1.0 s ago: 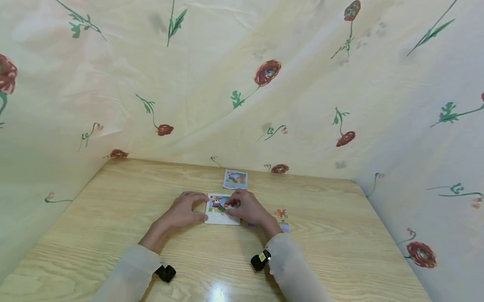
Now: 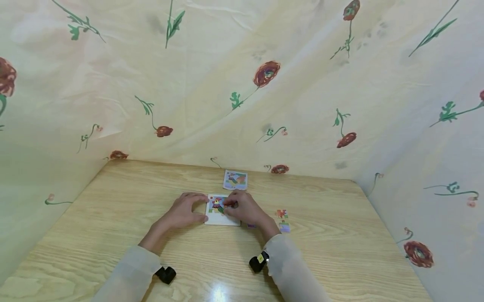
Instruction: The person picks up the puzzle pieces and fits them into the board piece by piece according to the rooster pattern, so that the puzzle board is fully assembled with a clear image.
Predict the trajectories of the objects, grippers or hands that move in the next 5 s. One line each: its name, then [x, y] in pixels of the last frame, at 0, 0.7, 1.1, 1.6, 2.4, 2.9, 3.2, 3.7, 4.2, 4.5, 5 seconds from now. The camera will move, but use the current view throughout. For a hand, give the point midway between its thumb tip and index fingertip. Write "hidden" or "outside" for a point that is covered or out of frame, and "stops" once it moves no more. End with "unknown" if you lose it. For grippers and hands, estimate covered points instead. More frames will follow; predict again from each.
orange rooster-tail puzzle piece: [282, 214] [282, 214] [282, 214] [282, 214] [283, 214] [282, 215] [283, 215] [282, 214] [272, 212] [264, 210] [255, 207]
right hand: [231, 209] [231, 209] [236, 207] [262, 206] [291, 214] [293, 214] [293, 214] [293, 215] [284, 214] [275, 212] [265, 209]

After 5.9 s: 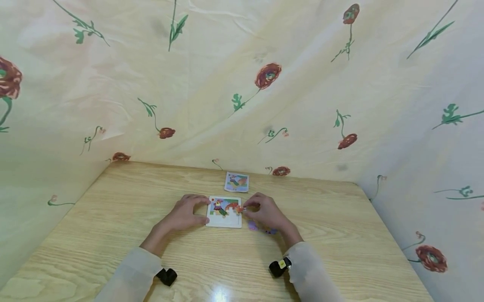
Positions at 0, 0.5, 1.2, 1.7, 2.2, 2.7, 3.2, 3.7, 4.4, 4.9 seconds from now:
right hand: [251, 211] [244, 212] [243, 211] [241, 211] [239, 211] [238, 211] [247, 212] [262, 221] [263, 226] [264, 227]

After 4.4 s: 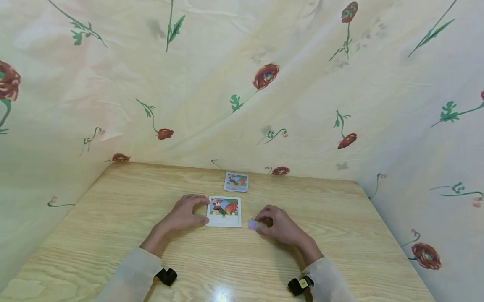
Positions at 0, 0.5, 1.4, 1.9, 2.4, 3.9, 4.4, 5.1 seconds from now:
purple corner puzzle piece: [253, 224] [252, 224] [237, 216] [227, 214] [218, 217] [214, 220] stops
right hand: [263, 226] [263, 227] [247, 217] [237, 215] [227, 217] [222, 219] [222, 218] [245, 213]

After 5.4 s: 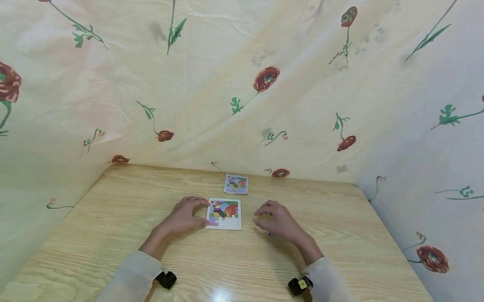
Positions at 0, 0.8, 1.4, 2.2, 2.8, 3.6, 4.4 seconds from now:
yellow and purple puzzle piece: hidden [271, 232] [271, 231] [252, 225] [237, 221] [223, 223] [221, 222]
right hand: [262, 221] [280, 232] [280, 233] [263, 227] [248, 222] [233, 225] [232, 223]

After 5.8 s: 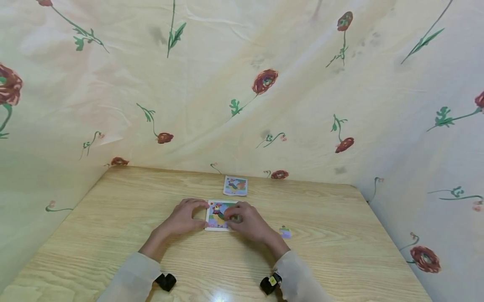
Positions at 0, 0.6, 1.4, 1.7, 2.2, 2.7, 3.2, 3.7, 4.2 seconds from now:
lavender corner puzzle piece with green tab: [285, 233] [285, 233] [285, 232] [285, 233] [285, 233] [283, 232] [266, 226] [250, 220] [236, 222]
right hand: [233, 222] [267, 223] [291, 231] [292, 233] [293, 234] [289, 233] [274, 227] [257, 222] [244, 223]

